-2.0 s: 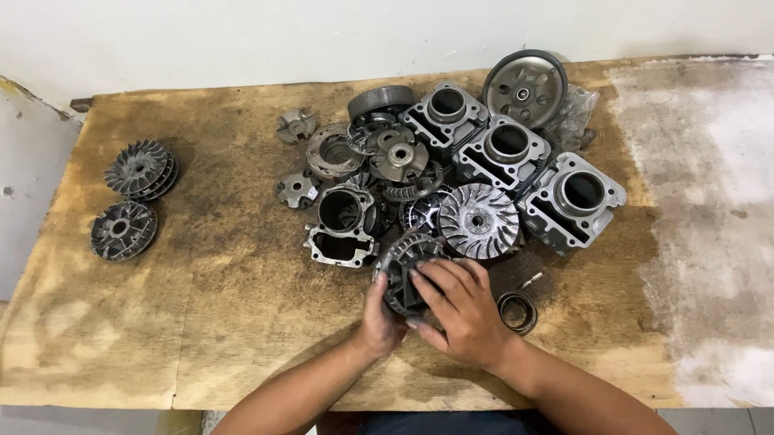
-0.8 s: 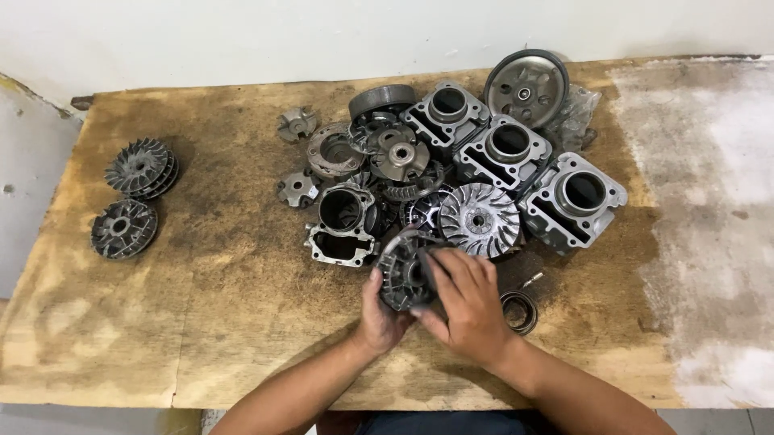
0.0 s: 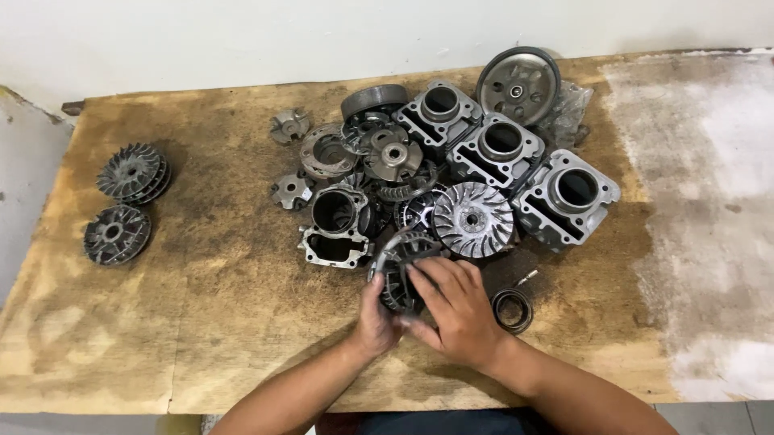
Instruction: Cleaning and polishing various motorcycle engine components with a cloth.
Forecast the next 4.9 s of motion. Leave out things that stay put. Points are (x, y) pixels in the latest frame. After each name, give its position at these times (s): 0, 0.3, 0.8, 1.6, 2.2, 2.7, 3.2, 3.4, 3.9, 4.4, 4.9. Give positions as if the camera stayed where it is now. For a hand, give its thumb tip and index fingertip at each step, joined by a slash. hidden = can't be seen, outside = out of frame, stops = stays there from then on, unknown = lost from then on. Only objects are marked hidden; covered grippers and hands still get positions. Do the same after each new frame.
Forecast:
ribbed metal variator pulley: (406, 275) (408, 276) (395, 270) (388, 272) (393, 275) (401, 280) (406, 283) (405, 283) (409, 280) (404, 279) (384, 271)
dark gray abrasive pad: (420, 273) (423, 270) (423, 270) (421, 279) (418, 279) (427, 282) (431, 274) (425, 275) (424, 282) (432, 272) (406, 287)
left hand: (382, 277)/(414, 255) (379, 275)/(412, 242) (356, 271)/(394, 235) (344, 273)/(388, 247) (355, 271)/(402, 256) (353, 258)/(407, 239) (361, 261)/(408, 249) (361, 261)/(409, 247) (365, 262)/(410, 246) (354, 255)/(405, 240) (336, 269)/(392, 234)
right hand: (397, 319)/(410, 267) (402, 314)/(413, 264) (407, 315)/(416, 268) (405, 313)/(408, 272) (406, 321)/(401, 281) (407, 340)/(394, 290) (410, 319)/(410, 261) (405, 326)/(402, 271) (406, 324)/(402, 277) (412, 303)/(414, 262) (405, 338)/(400, 297)

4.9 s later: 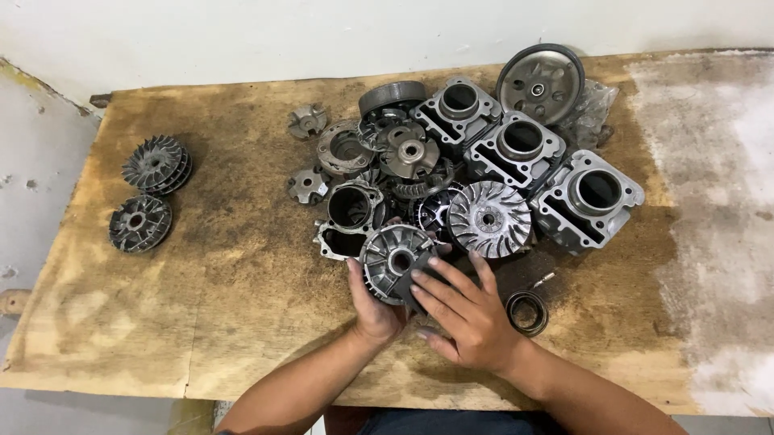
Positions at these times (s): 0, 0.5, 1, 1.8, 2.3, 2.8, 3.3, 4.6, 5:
ribbed metal variator pulley: (398, 263) (398, 264) (399, 262) (407, 269) (408, 271) (420, 279) (425, 283) (429, 283) (422, 285)
dark gray abrasive pad: (420, 280) (425, 276) (419, 282) (437, 267) (439, 252) (447, 247) (432, 266) (439, 261) (417, 280)
left hand: (350, 260)/(407, 227) (352, 266)/(394, 227) (353, 263)/(399, 242) (358, 258)/(400, 232) (367, 268)/(406, 239) (384, 266)/(426, 244) (387, 260)/(430, 247) (408, 270)/(448, 258) (386, 263)/(434, 264)
right hand: (417, 331)/(413, 290) (413, 322)/(414, 278) (417, 309)/(412, 296) (427, 304)/(425, 275) (417, 315)/(428, 257) (425, 304)/(436, 248) (425, 331)/(414, 273) (404, 317)/(421, 262) (409, 347)/(406, 290)

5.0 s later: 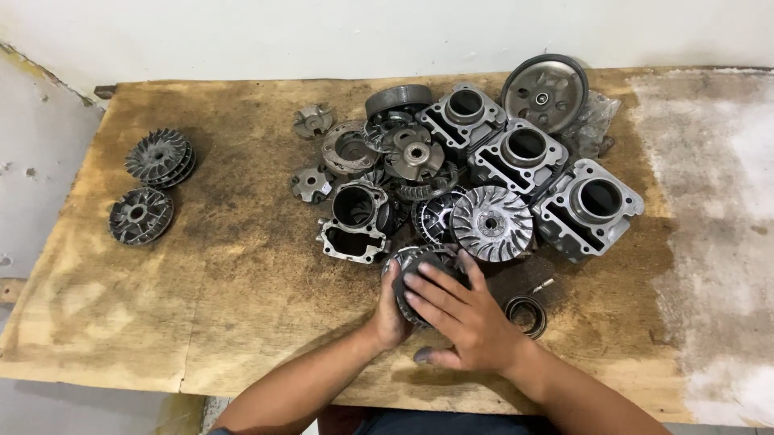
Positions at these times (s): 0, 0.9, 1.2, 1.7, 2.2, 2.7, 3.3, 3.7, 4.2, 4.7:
ribbed metal variator pulley: (426, 286) (426, 281) (426, 279) (408, 261) (393, 256) (394, 260) (401, 265) (407, 271) (415, 278) (420, 286)
dark gray abrasive pad: (421, 280) (413, 303) (411, 302) (415, 281) (409, 289) (435, 253) (434, 258) (443, 247) (425, 268) (444, 254)
left hand: (390, 263)/(438, 265) (389, 254)/(427, 293) (386, 249)/(409, 287) (362, 249)/(418, 247) (347, 250)/(391, 229) (351, 253)/(388, 218) (359, 257)/(399, 235) (361, 253)/(403, 234) (373, 261)/(425, 245) (388, 268)/(425, 250)
right hand: (411, 348)/(410, 291) (422, 368)/(400, 322) (417, 363)/(399, 317) (408, 355)/(401, 299) (409, 361)/(398, 307) (431, 318)/(425, 263) (424, 326)/(422, 269) (436, 326)/(428, 257) (415, 338)/(412, 284) (423, 327)/(431, 261)

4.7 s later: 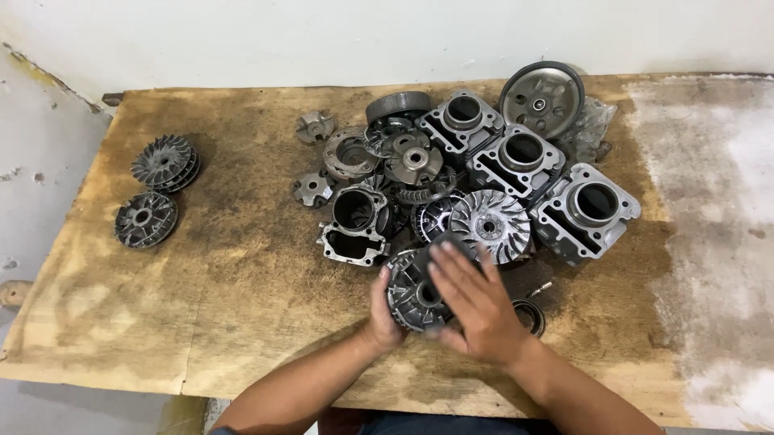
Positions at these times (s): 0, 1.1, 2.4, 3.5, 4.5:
ribbed metal variator pulley: (420, 290) (432, 298) (437, 301) (433, 293) (438, 300)
dark gray abrasive pad: (443, 257) (433, 277) (441, 281) (453, 261) (453, 271)
left hand: (387, 272)/(424, 254) (405, 273)/(440, 287) (408, 280)/(450, 293) (409, 282)/(456, 282) (417, 296)/(459, 265)
right hand: (422, 331)/(430, 265) (425, 330)/(420, 283) (434, 331)/(428, 289) (455, 296)/(448, 259) (455, 315)/(447, 269)

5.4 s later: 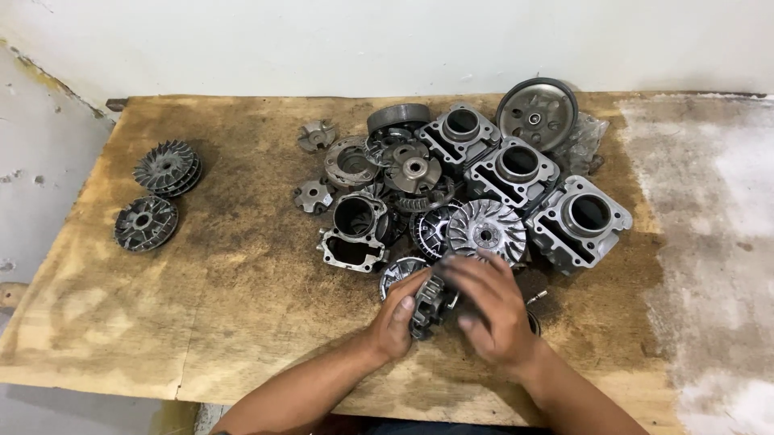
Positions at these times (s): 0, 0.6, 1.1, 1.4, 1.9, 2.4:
ribbed metal variator pulley: (431, 302) (429, 294) (425, 283) (427, 282) (424, 283) (417, 272)
dark gray abrasive pad: (447, 273) (422, 294) (411, 306) (408, 312) (422, 275) (411, 299)
left hand: (409, 298)/(447, 265) (393, 272)/(433, 287) (388, 254)/(431, 281) (390, 244)/(429, 280) (394, 238)/(441, 250) (374, 241)/(432, 252)
right hand: (463, 317)/(440, 275) (421, 357)/(409, 305) (412, 358)/(399, 317) (413, 367)/(396, 327) (421, 341)/(408, 284) (410, 363)/(396, 317)

